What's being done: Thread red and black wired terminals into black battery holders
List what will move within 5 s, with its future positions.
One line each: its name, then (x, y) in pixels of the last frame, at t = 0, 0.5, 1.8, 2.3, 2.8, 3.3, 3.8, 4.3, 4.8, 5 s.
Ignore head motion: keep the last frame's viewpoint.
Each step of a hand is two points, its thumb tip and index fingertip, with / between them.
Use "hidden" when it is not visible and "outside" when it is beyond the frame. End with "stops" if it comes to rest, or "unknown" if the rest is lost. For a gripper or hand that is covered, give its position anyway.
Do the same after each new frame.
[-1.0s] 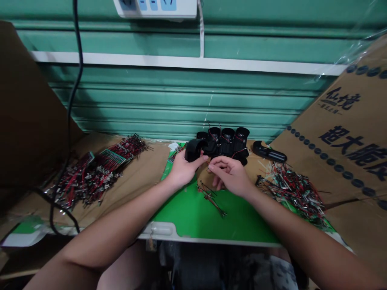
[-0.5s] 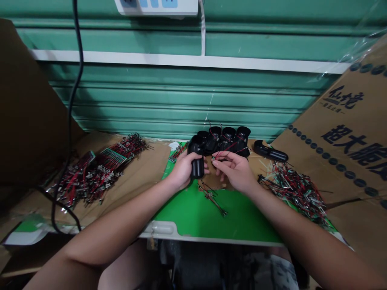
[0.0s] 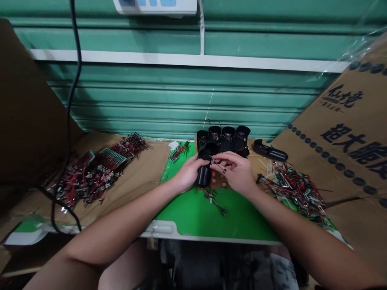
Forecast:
red and black wired terminal: (218, 166) (213, 169) (213, 170) (212, 168) (210, 171) stops
right hand: (211, 166)/(212, 159) (211, 167)/(211, 159) (210, 167)/(211, 159) (211, 165)/(210, 159) (214, 165)/(208, 161) (215, 165)/(209, 162) (216, 165)/(209, 162) (216, 164)/(210, 163) (210, 164)/(214, 164) (210, 165)/(214, 169)

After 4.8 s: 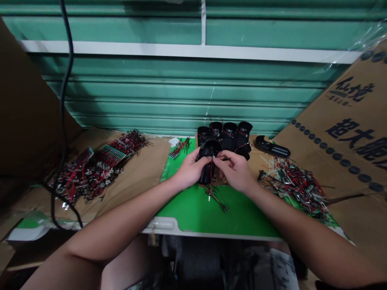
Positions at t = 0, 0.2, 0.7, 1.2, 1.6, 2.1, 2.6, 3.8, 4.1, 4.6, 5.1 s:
black plastic battery holder: (206, 166) (207, 167) (208, 167) (208, 169) (203, 159) (197, 154) (194, 153) (210, 172) stops
red and black wired terminal: (212, 169) (213, 170) (213, 171) (214, 171) (209, 163) (203, 163) (203, 159) (216, 157) stops
left hand: (213, 158)/(212, 155) (214, 159)/(212, 156) (215, 160)/(214, 155) (215, 161)/(213, 157) (207, 153)/(203, 152) (201, 146)/(197, 146) (199, 142)/(200, 150) (219, 166)/(216, 154) (220, 166)/(219, 156) stops
right hand: (212, 160)/(215, 160) (211, 161)/(215, 166) (212, 161)/(216, 168) (212, 161)/(216, 170) (215, 158)/(211, 156) (207, 178)/(204, 173) (212, 165)/(210, 165) (223, 151)/(224, 152) (222, 151)/(224, 154) (223, 150)/(227, 157) (221, 153)/(225, 158)

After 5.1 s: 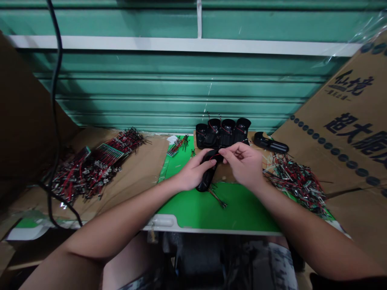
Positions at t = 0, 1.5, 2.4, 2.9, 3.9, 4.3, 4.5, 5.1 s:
black plastic battery holder: (207, 172) (205, 165) (239, 141) (227, 141) hidden hidden hidden hidden
black plastic battery holder: (271, 144) (271, 144) (271, 144) (263, 142) (243, 134) (224, 154) (222, 158) (214, 169)
red and black wired terminal with small circuit board: (215, 197) (215, 197) (215, 197) (215, 197) (209, 196) (210, 199) (211, 201) (203, 215)
left hand: (217, 160)/(220, 154) (210, 152)/(212, 151) (205, 152)/(204, 153) (198, 153)/(198, 155) (204, 192)/(209, 192) unknown
right hand: (219, 150)/(223, 155) (202, 191)/(206, 153) (229, 152)/(238, 129) (261, 143)/(269, 131) (239, 139)/(243, 131) (221, 159)/(225, 151) (216, 163)/(222, 154) (209, 176)/(212, 166)

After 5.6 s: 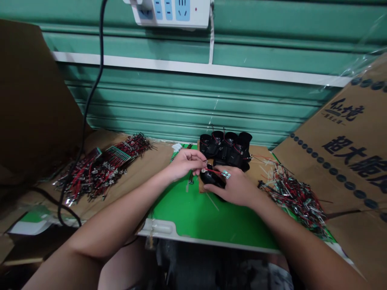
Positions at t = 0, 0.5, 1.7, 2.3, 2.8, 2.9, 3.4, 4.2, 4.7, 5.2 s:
red and black wired terminal with small circuit board: (216, 171) (213, 164) (221, 156) (222, 159) (223, 164) (223, 164) (223, 165) (224, 168) (226, 157) (218, 165)
red and black wired terminal with small circuit board: hidden hidden hidden hidden hidden hidden hidden (214, 143) (216, 202) (220, 198)
left hand: (209, 166)/(206, 164) (206, 157)/(203, 154) (218, 169)/(214, 170) (214, 169)/(213, 170) (211, 172)/(211, 174) (212, 173)/(211, 175) (212, 172)/(212, 176) (207, 154)/(204, 156) (206, 200)/(205, 201) (218, 165)/(211, 170)
right hand: (206, 186)/(211, 175) (216, 169)/(216, 166) (215, 165)/(220, 163) (217, 166)/(219, 169) (216, 169)/(217, 175) (216, 169)/(217, 175) (215, 169)/(218, 173) (226, 170)/(229, 176) (228, 165)/(229, 166) (219, 172)/(222, 178)

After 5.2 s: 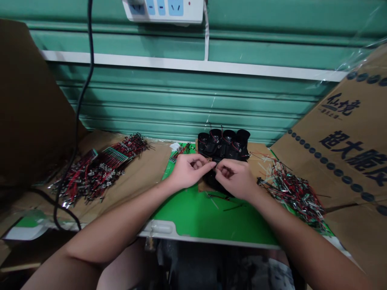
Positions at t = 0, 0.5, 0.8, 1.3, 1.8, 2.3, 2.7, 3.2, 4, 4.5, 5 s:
black plastic battery holder: (216, 183) (216, 183) (216, 183) (216, 183) (216, 183) (216, 183) (216, 183) (219, 181) (206, 175) stops
red and black wired terminal with small circuit board: (216, 164) (216, 161) (220, 158) (212, 167) (217, 163) (218, 165) (223, 157) (227, 156) (225, 169) stops
left hand: (216, 164)/(209, 169) (212, 159)/(202, 166) (211, 157)/(201, 166) (212, 158)/(211, 161) (214, 158)/(210, 164) (213, 157)/(208, 163) (219, 182)/(211, 154) (215, 189)/(213, 170) (211, 154)/(214, 156) (210, 171)/(211, 156) (212, 171)/(213, 156)
right hand: (218, 171)/(220, 176) (218, 165)/(220, 169) (219, 159)/(223, 164) (213, 170)/(213, 174) (221, 160)/(223, 164) (218, 163)/(214, 167) (222, 161)/(216, 158) (222, 158)/(219, 153) (214, 170)/(211, 165) (212, 172)/(210, 167) (213, 175)/(212, 168)

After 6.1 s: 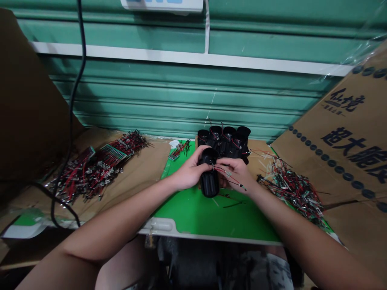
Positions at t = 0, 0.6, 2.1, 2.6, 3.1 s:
red and black wired terminal with small circuit board: (226, 174) (223, 175) (216, 161) stops
left hand: (212, 168)/(213, 151) (214, 169)/(213, 153) (217, 173)/(211, 156) (220, 175)/(216, 161) (221, 177)/(217, 163)
right hand: (213, 167)/(213, 170) (210, 170)/(214, 172) (223, 159)/(220, 158) (223, 160)/(218, 161) (220, 161)/(216, 161)

